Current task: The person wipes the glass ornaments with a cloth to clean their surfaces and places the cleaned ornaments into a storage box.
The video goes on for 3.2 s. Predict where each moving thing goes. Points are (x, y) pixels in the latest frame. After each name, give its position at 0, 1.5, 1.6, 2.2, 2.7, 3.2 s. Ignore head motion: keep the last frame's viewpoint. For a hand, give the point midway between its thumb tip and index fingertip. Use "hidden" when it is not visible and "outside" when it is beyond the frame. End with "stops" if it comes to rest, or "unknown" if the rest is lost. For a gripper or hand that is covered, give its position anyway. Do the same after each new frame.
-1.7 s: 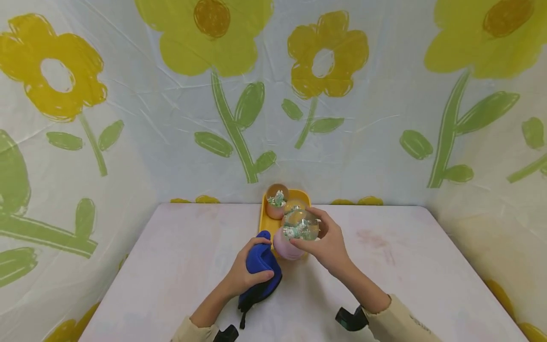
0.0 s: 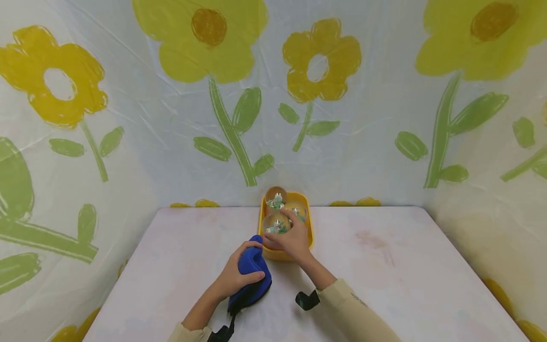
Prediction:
blue and black cleaning cloth: (251, 273) (250, 276) (250, 275) (226, 257) (208, 239) (226, 237)
left hand: (270, 259) (270, 260) (269, 259) (249, 244) (234, 229) (249, 229)
right hand: (282, 222) (283, 227) (283, 227) (294, 227) (328, 225) (329, 228)

